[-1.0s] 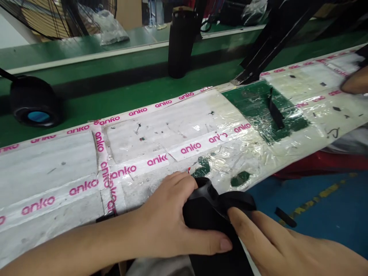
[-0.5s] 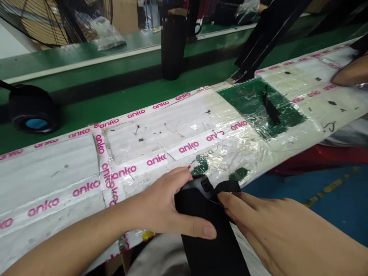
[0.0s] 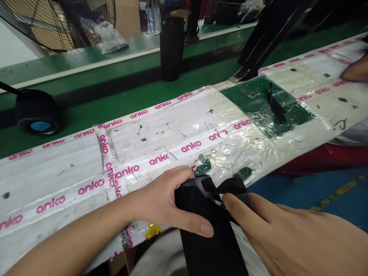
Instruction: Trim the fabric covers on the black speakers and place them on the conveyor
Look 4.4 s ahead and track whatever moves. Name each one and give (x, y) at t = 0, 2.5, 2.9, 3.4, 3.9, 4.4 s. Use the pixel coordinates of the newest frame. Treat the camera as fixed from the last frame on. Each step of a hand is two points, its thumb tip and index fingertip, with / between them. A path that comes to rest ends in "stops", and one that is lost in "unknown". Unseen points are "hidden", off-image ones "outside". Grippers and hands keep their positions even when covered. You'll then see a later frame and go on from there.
black fabric-covered speaker: (207, 228) (194, 231) (195, 228) (195, 224) (198, 224) (198, 227)
left hand: (217, 245)/(196, 197) (187, 240)/(185, 186) (186, 260)/(186, 186) (196, 256)/(188, 190) (204, 252)/(192, 188) (198, 259)/(190, 191)

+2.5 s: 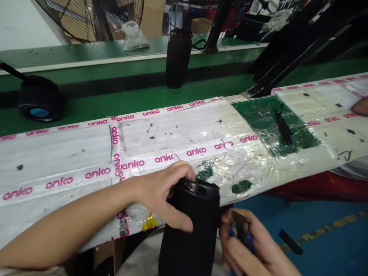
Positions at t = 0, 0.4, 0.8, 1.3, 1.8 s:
black fabric-covered speaker: (191, 228) (192, 226) (193, 222) (195, 223) (194, 225)
left hand: (182, 235)/(187, 186) (180, 253)/(188, 187) (190, 250)/(189, 190) (198, 248)/(193, 189) (192, 253)/(191, 192)

